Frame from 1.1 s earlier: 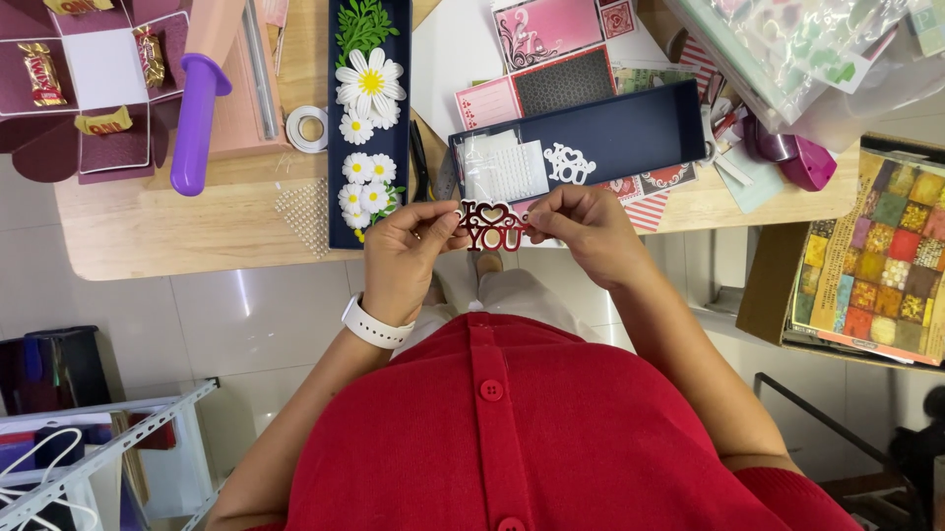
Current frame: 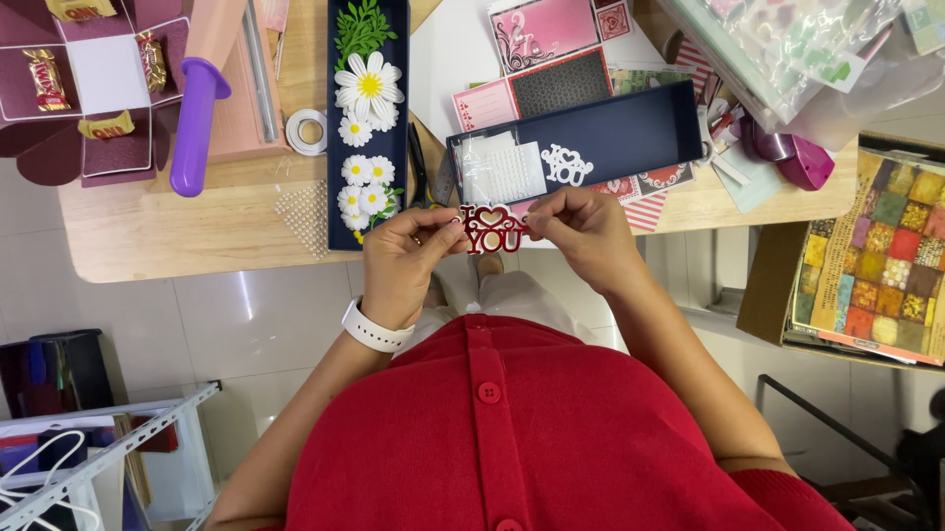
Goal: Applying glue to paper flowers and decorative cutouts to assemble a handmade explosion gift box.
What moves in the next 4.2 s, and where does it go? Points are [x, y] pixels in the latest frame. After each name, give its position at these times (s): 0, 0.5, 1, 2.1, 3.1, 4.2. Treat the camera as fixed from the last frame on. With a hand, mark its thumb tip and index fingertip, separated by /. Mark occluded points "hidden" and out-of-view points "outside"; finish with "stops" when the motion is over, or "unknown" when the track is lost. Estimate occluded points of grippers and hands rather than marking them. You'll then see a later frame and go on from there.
left hand: [459, 225]/[456, 210] [463, 226]/[458, 211] [462, 227]/[456, 212] [483, 246]/[464, 202] [470, 228]/[466, 221] [484, 222]/[478, 206]
right hand: [528, 220]/[531, 224] [529, 220]/[532, 222] [524, 230]/[536, 200] [510, 237]/[525, 218] [512, 238]/[526, 221] [519, 226]/[526, 204]

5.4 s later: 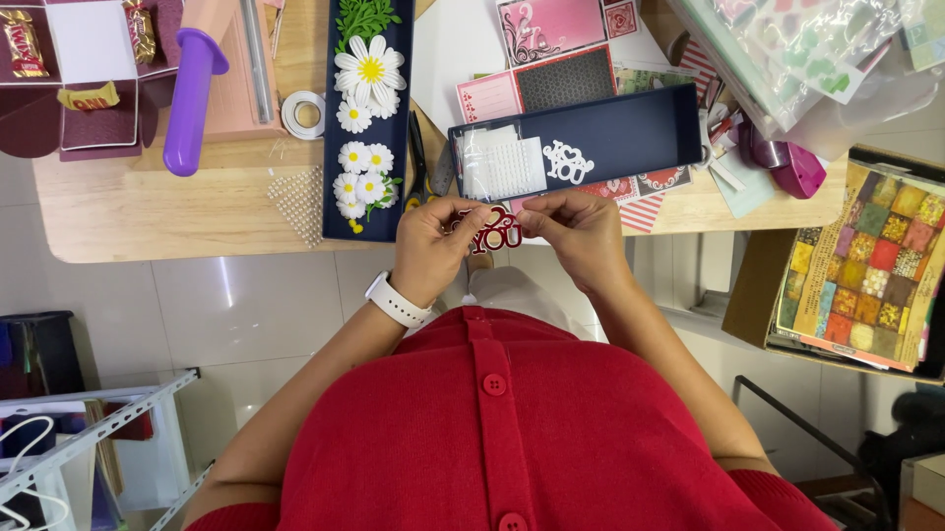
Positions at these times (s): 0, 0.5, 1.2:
left hand: [485, 211]/[487, 204] [478, 205]/[479, 200] [491, 228]/[480, 237]
right hand: [517, 217]/[524, 204] [512, 220]/[522, 182] [493, 219]/[498, 200]

